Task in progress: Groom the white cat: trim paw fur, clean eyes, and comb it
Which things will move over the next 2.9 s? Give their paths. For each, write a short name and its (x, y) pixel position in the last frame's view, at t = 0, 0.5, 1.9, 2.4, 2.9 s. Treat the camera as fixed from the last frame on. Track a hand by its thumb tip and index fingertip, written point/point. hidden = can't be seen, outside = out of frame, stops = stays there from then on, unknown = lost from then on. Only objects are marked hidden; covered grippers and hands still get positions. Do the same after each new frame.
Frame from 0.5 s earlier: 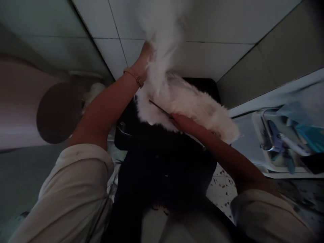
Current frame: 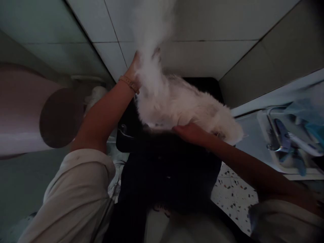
metal grooming comb: (163, 128) (137, 138) (141, 128) (181, 100) (163, 97)
left hand: (148, 41)/(161, 50) (124, 45)/(143, 47) unknown
right hand: (177, 132)/(174, 131) (152, 143)/(149, 141) (152, 139)/(151, 136) (178, 113)/(176, 113) (161, 117)/(160, 118)

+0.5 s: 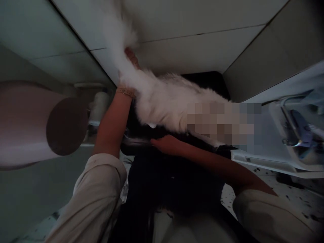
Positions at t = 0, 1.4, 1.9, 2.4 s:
metal grooming comb: (140, 141) (143, 131) (182, 99) (163, 98)
fluffy white cat: (181, 107) hidden hidden (188, 106)
right hand: (155, 145)/(153, 143) (155, 141)/(154, 138) (181, 112)/(179, 113) (163, 118)/(161, 119)

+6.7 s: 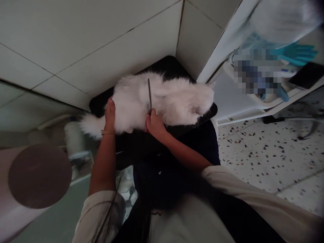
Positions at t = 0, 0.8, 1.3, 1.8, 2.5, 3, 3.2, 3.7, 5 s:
metal grooming comb: (150, 97) (180, 94) (127, 94) (108, 110) (162, 113) (183, 120) (172, 146) (176, 133) (170, 121)
right hand: (146, 116)/(146, 115) (174, 108)/(176, 110) (138, 117)/(140, 119) (123, 128)/(123, 129) (168, 132)/(167, 132) (191, 133)/(192, 130) (189, 147)/(189, 145) (192, 139)/(191, 137) (187, 126)/(186, 123)

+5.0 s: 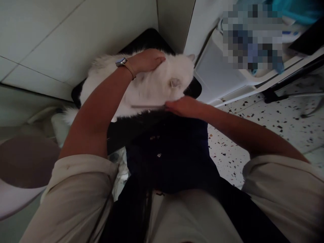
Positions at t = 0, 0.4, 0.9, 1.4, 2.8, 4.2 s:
metal grooming comb: (150, 107) (148, 117) (143, 106) (130, 100) (137, 76) (130, 81)
right hand: (166, 111)/(168, 107) (163, 114)/(163, 112) (156, 110)/(157, 108) (149, 103)/(149, 100) (147, 97)/(151, 96) (144, 99)/(147, 97)

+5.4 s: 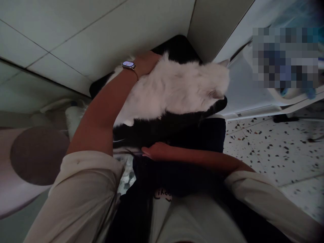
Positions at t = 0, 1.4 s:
metal grooming comb: (130, 151) (181, 88)
left hand: (160, 68)/(159, 66) (136, 75)/(133, 70)
right hand: (147, 151)/(148, 148) (172, 104)/(171, 106)

